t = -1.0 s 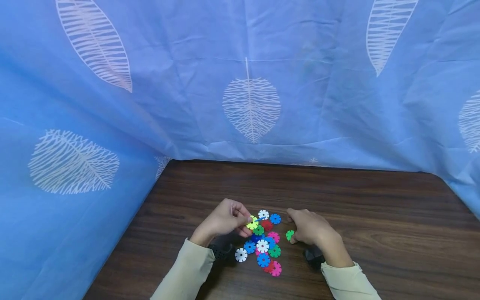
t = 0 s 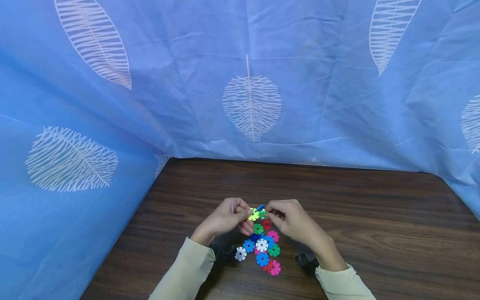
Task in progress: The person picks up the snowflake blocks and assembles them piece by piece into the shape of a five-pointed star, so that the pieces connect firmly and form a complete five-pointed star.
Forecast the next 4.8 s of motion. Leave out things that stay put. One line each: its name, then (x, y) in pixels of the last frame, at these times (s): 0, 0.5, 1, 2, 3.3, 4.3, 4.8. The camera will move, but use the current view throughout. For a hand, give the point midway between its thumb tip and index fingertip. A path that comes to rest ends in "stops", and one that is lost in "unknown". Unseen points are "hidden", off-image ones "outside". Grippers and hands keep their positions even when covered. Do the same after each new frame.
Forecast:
yellow snowflake block: (253, 214) (255, 213) (258, 210) (281, 204) hidden (281, 203) (281, 203)
blue snowflake block: (260, 208) (261, 205) (265, 204) hidden hidden (289, 201) (289, 201)
green snowflake block: (263, 214) (263, 213) (264, 211) (286, 206) hidden (288, 206) (288, 206)
white snowflake block: (241, 253) (241, 253) (241, 253) (243, 242) (249, 217) (248, 213) (248, 213)
blue snowflake block: (275, 218) (275, 218) (275, 218) (275, 218) (256, 213) (252, 204) (253, 204)
blue snowflake block: (269, 242) (269, 242) (269, 242) (269, 242) (269, 242) (266, 239) (259, 209)
left hand: (258, 213) (259, 212) (259, 217) (249, 241) (255, 217) (251, 213) (252, 211)
right hand: (271, 217) (271, 217) (274, 213) (285, 209) (263, 216) (273, 238) (265, 214)

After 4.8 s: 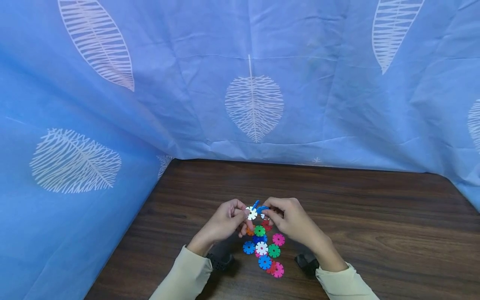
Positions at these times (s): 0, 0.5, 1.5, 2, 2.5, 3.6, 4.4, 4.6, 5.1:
white snowflake block: (251, 213) (252, 216) (302, 218) (303, 215) stops
blue snowflake block: (256, 204) (257, 206) (309, 214) (312, 211) stops
blue snowflake block: (263, 209) (261, 212) (310, 220) stops
blue snowflake block: (249, 247) (249, 247) (251, 246) (250, 245) (250, 233) (255, 222) (255, 222) (255, 221) (258, 224)
pink snowflake block: (278, 239) (278, 239) (278, 239) (278, 239) (278, 238) (283, 229) (265, 219) stops
left hand: (255, 212) (256, 214) (256, 247) (256, 247) (256, 232) (262, 221) stops
right hand: (268, 214) (267, 217) (319, 220) (315, 215) (280, 233) (286, 232) (273, 223) stops

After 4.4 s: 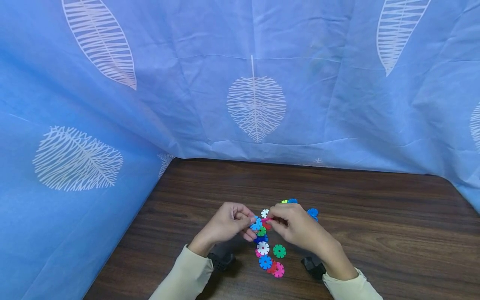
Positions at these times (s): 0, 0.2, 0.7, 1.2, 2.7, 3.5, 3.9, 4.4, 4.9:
blue snowflake block: (256, 223) (256, 222) (259, 225) (255, 221) (257, 220) (272, 222) (299, 234) (298, 231) hidden
pink snowflake block: (266, 220) (265, 220) (266, 222) (262, 217) (262, 213) (279, 217) (304, 229) (306, 228) (310, 230)
green snowflake block: (279, 251) (279, 251) (279, 251) (279, 251) (266, 219) (281, 222) hidden hidden hidden
left hand: (262, 221) (262, 220) (265, 222) (260, 218) (261, 220) (260, 222) (257, 229) (258, 233) (253, 231)
right hand: (274, 225) (276, 225) (274, 225) (273, 223) (273, 223) (289, 227) (317, 233) (310, 233) (271, 236)

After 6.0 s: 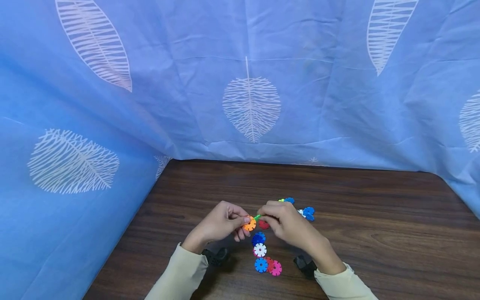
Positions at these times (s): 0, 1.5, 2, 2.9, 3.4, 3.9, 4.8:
orange snowflake block: (250, 223) (251, 221) (253, 222) (315, 218) (322, 232) stops
green snowflake block: (257, 217) (255, 211) (259, 212) (325, 214) (329, 229) stops
white snowflake block: (259, 250) (264, 224) (260, 218) (325, 224) (331, 235) stops
dark blue snowflake block: (258, 239) (258, 239) (258, 239) (259, 240) (260, 239) (256, 236) (248, 233)
left hand: (257, 223) (256, 220) (258, 219) (267, 233) (267, 242) (263, 237) (255, 228)
right hand: (265, 219) (271, 230) (268, 224) (332, 224) (343, 235) (333, 230) (274, 241)

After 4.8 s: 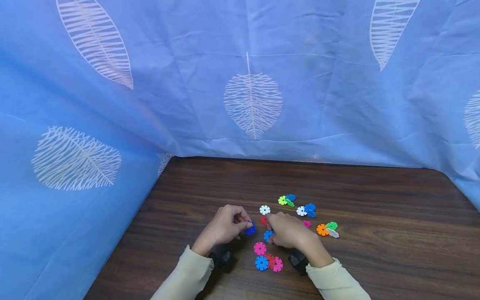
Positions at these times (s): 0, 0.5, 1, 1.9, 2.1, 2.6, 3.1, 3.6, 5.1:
dark blue snowflake block: (250, 229) (251, 220) (250, 215) (250, 214) (251, 213) (251, 213) (252, 212) stops
blue snowflake block: (269, 237) (258, 214) (259, 211) (257, 209) (256, 207) (256, 205) stops
pink snowflake block: (260, 248) (260, 248) (260, 248) (260, 248) (260, 248) (276, 254) (275, 248) (263, 211) (261, 212)
left hand: (256, 224) (255, 214) (255, 211) (255, 210) (255, 210) (254, 209) (255, 209) (258, 212) (261, 210)
right hand: (275, 238) (266, 218) (264, 213) (262, 225) (263, 247) (269, 248) (279, 248) (271, 215) (271, 216)

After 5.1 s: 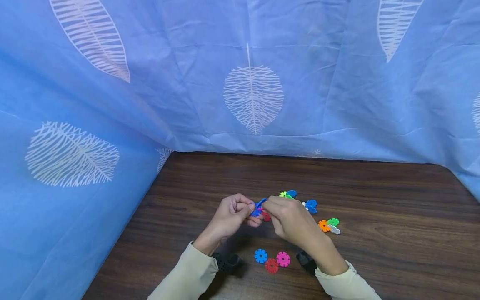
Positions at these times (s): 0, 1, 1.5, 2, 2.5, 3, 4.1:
blue snowflake block: (260, 203) (256, 207) (260, 207) (263, 211) (264, 215) (264, 210) (258, 217)
pink snowflake block: (261, 209) (257, 214) (257, 215) (261, 220) (262, 223) (262, 217) hidden
pink snowflake block: (283, 259) (278, 249) (277, 207) (274, 211) (273, 213) (273, 210) (269, 217)
left hand: (261, 207) (256, 206) (264, 206) (267, 214) (269, 216) (269, 210) (272, 220)
right hand: (271, 213) (284, 248) (282, 211) (279, 214) (278, 216) (278, 215) (311, 219)

